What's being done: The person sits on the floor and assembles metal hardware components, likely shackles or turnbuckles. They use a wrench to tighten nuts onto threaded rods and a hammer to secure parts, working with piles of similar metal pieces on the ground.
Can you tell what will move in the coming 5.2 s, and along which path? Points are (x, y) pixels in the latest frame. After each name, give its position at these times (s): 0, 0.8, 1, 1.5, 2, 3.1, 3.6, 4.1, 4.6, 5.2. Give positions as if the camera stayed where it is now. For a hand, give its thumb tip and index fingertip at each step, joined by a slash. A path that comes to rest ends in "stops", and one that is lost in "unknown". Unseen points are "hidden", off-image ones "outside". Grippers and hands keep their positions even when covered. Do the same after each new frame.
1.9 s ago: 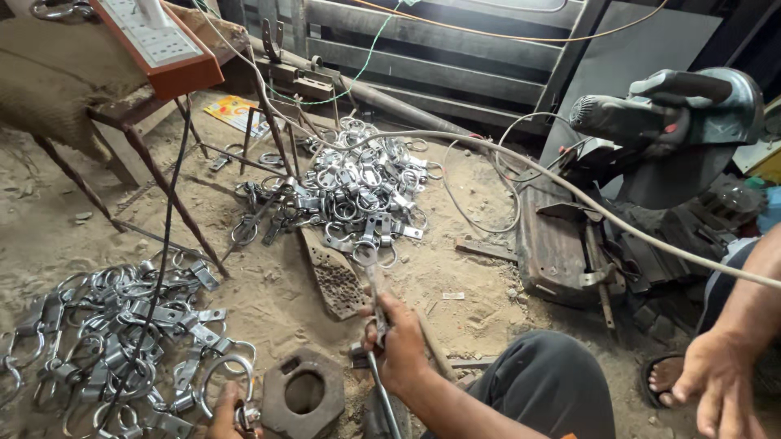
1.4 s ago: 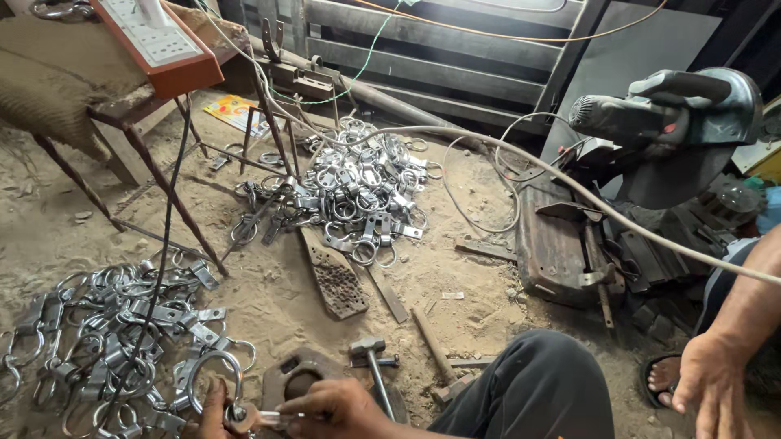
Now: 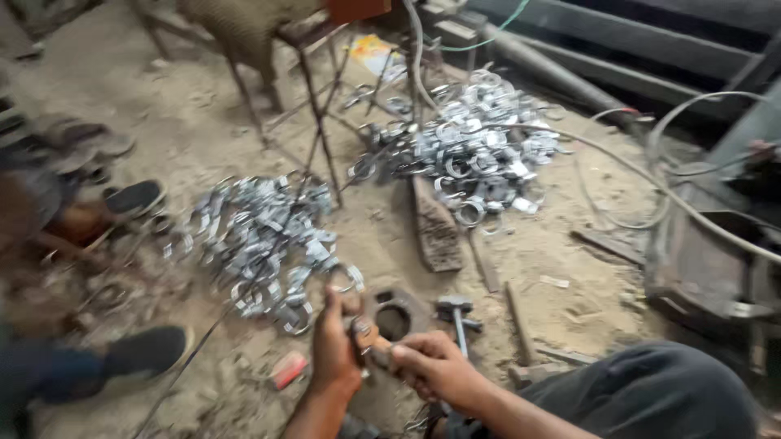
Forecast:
steel ring shackle with bolted bracket: (353, 315) (331, 322) (326, 318) (333, 314) (330, 310) (328, 308) (331, 310) (352, 321) (370, 304) (390, 306)
open-ended steel wrench: (379, 346) (370, 348) (376, 341) (464, 264) (488, 248) (488, 249) (448, 256) (403, 317) (406, 336) (424, 330)
left hand: (325, 293)/(349, 308) (295, 293)/(335, 306) (293, 303)/(328, 309) (299, 294)/(324, 304) (299, 292)/(324, 304) (300, 280)/(331, 306) (304, 289)/(332, 309) (328, 292)/(347, 301) (338, 285)/(364, 304) (367, 280)/(388, 304)
right hand: (396, 352)/(396, 372) (386, 357)/(395, 372) (386, 353)/(401, 368) (455, 276)/(449, 285) (479, 253)/(477, 260) (479, 255)/(479, 259) (453, 277)/(440, 273) (414, 325)/(410, 321) (415, 347)/(407, 343) (433, 345)/(431, 332)

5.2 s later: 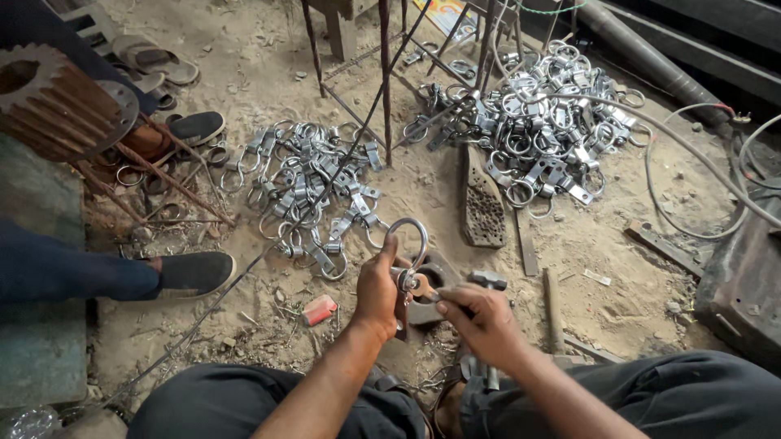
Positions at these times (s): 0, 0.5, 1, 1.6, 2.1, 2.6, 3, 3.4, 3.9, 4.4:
steel ring shackle with bolted bracket: (405, 266) (412, 266) (418, 264) (433, 278) (440, 278) (439, 274) (449, 282) (472, 285) (462, 289) (479, 285)
open-ended steel wrench: (433, 294) (432, 300) (438, 300) (457, 297) (457, 303) (451, 302) (490, 260) (501, 284) (501, 265) (518, 259)
left hand: (388, 238)/(403, 265) (401, 244)/(410, 264) (407, 244)/(416, 267) (430, 254)/(432, 274) (430, 251)/(437, 274) (423, 246)/(435, 273) (449, 260)/(451, 281) (478, 310)/(477, 288) (473, 312)/(472, 293) (480, 320)/(485, 291)
right hand: (440, 309)/(440, 296) (438, 309)/(437, 328) (444, 311)/(442, 331) (462, 305)/(467, 301) (457, 307)/(474, 321) (455, 305)/(471, 331) (481, 274)/(471, 281) (501, 260)/(491, 269) (486, 281)/(492, 294) (506, 255)/(494, 266)

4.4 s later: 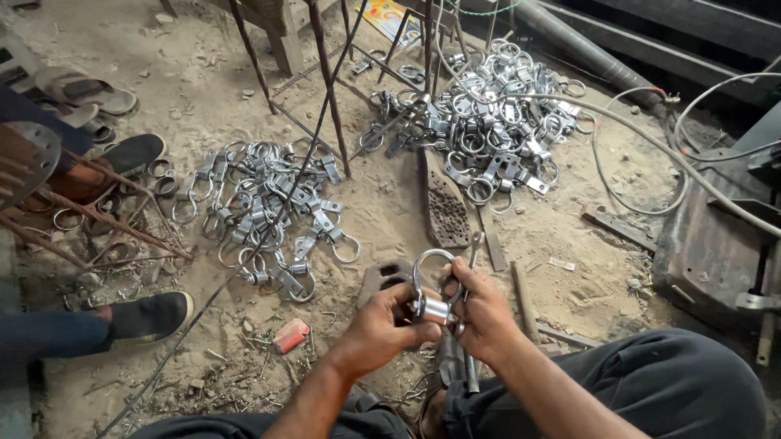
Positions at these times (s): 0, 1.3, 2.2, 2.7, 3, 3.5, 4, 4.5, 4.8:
steel ring shackle with bolted bracket: (434, 295) (416, 297) (379, 315) (404, 316) (412, 313) (386, 321) (403, 312) (396, 323) (387, 330)
open-ended steel wrench: (471, 263) (450, 273) (404, 321) (428, 297) (441, 284) (440, 286) (439, 289) (437, 292) (420, 303)
left hand: (437, 332)/(441, 301) (419, 299)/(421, 305) (394, 314)/(379, 313) (397, 314)/(391, 322) (415, 331)/(410, 321) (393, 323)/(395, 310) (398, 313)/(387, 324) (369, 308)/(370, 322) (348, 311)/(362, 333)
right hand: (460, 261)/(449, 273) (437, 279)/(426, 289) (409, 327)/(410, 318) (421, 298)/(411, 306) (433, 291)/(427, 305) (404, 341)/(413, 331) (423, 307)/(436, 321) (436, 302)/(422, 326) (421, 316)/(408, 343)

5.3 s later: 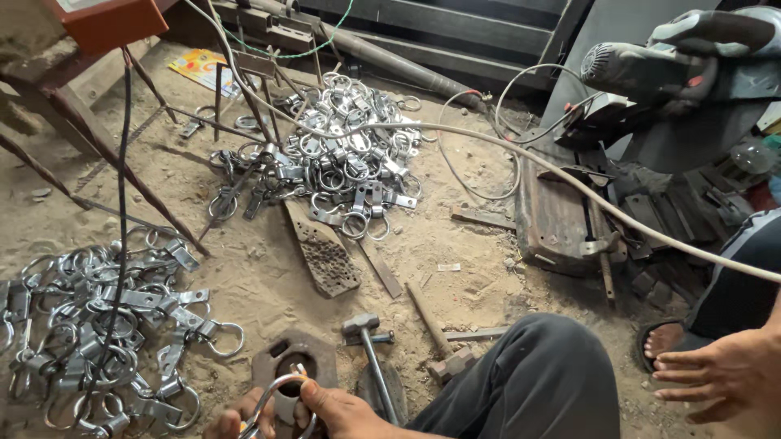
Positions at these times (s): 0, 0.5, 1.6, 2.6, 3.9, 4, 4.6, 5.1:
steel ring shackle with bolted bracket: (278, 410) (298, 400) (296, 402) (287, 412) (274, 364) (269, 366) (279, 365) (275, 381)
open-ended steel wrench: (301, 374) (334, 344) (337, 347) (331, 364) (350, 369) (347, 370) (315, 376) (312, 378)
left hand: (245, 412)/(268, 411) (265, 381)/(279, 407) (237, 373)/(283, 397) (242, 374)/(287, 388) (244, 357)/(273, 367) (236, 357)/(266, 363) (238, 360)/(267, 360) (235, 358)/(277, 357)
right hand: (310, 383)/(307, 418) (325, 361)/(325, 384) (328, 364)/(329, 387) (321, 379)/(320, 397) (365, 367)/(350, 355) (379, 388)/(361, 365) (333, 385)/(328, 367) (335, 384)/(317, 362)

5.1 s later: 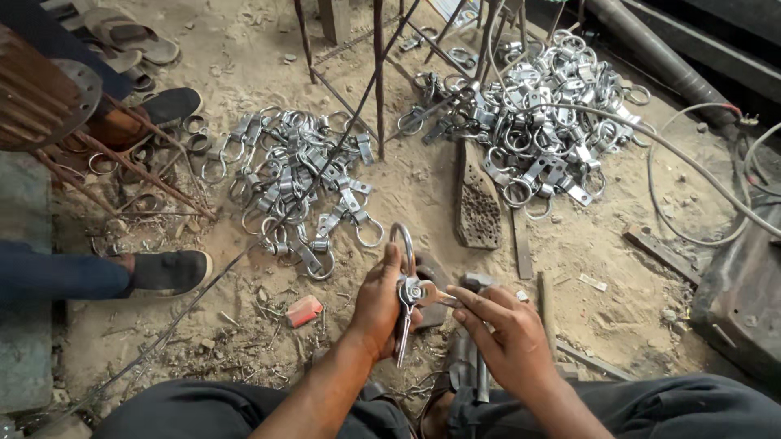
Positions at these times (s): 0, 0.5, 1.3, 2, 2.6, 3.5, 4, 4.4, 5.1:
steel ring shackle with bolted bracket: (406, 283) (415, 294) (402, 276) (398, 266) (394, 270) (380, 272) (367, 281) (405, 302) (440, 297)
open-ended steel wrench: (442, 298) (440, 308) (464, 279) (420, 330) (419, 320) (400, 312) (467, 248) (435, 274) (477, 253)
left hand: (388, 246)/(414, 265) (419, 259)/(424, 277) (379, 247)/(393, 274) (415, 268)/(389, 274) (403, 261)/(406, 270) (387, 260)/(392, 275) (369, 251)/(376, 268) (377, 268)/(397, 313) (449, 328)/(444, 302)
right hand: (459, 314)/(451, 287) (458, 324)/(447, 297) (471, 303)/(460, 298) (428, 341)/(419, 360) (424, 343)/(429, 364) (417, 319)/(425, 328) (484, 289)/(477, 314) (422, 325)/(432, 314) (465, 275)/(466, 287)

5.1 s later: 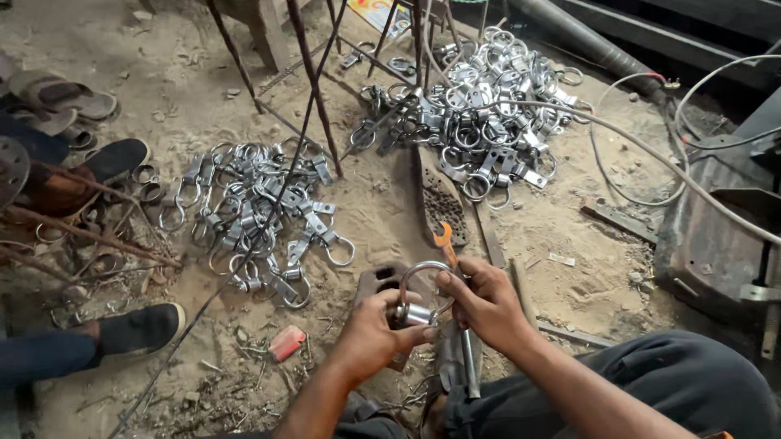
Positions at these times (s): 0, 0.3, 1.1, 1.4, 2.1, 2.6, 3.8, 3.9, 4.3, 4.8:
steel ring shackle with bolted bracket: (421, 302) (412, 300) (366, 279) (370, 285) (366, 293) (380, 307) (366, 287) (364, 287) (399, 307) (361, 294)
open-ended steel wrench: (449, 252) (449, 260) (404, 335) (398, 329) (391, 330) (407, 325) (388, 323) (387, 322) (426, 325) (393, 332)
left hand: (435, 331)/(426, 306) (426, 320)/(413, 312) (335, 270)/(360, 279) (334, 283)/(359, 289) (321, 263)/(346, 292) (362, 251)/(386, 287) (312, 274)/(353, 301) (315, 270)/(356, 300) (373, 259)/(385, 303) (312, 275)/(347, 305)
right hand: (441, 276)/(444, 288) (442, 282)/(445, 294) (408, 333)/(405, 357) (411, 336)/(409, 372) (399, 337)/(414, 366) (421, 332)/(444, 334) (399, 332)/(399, 366) (398, 334)/(399, 370) (440, 330)/(464, 336) (408, 339)/(419, 374)

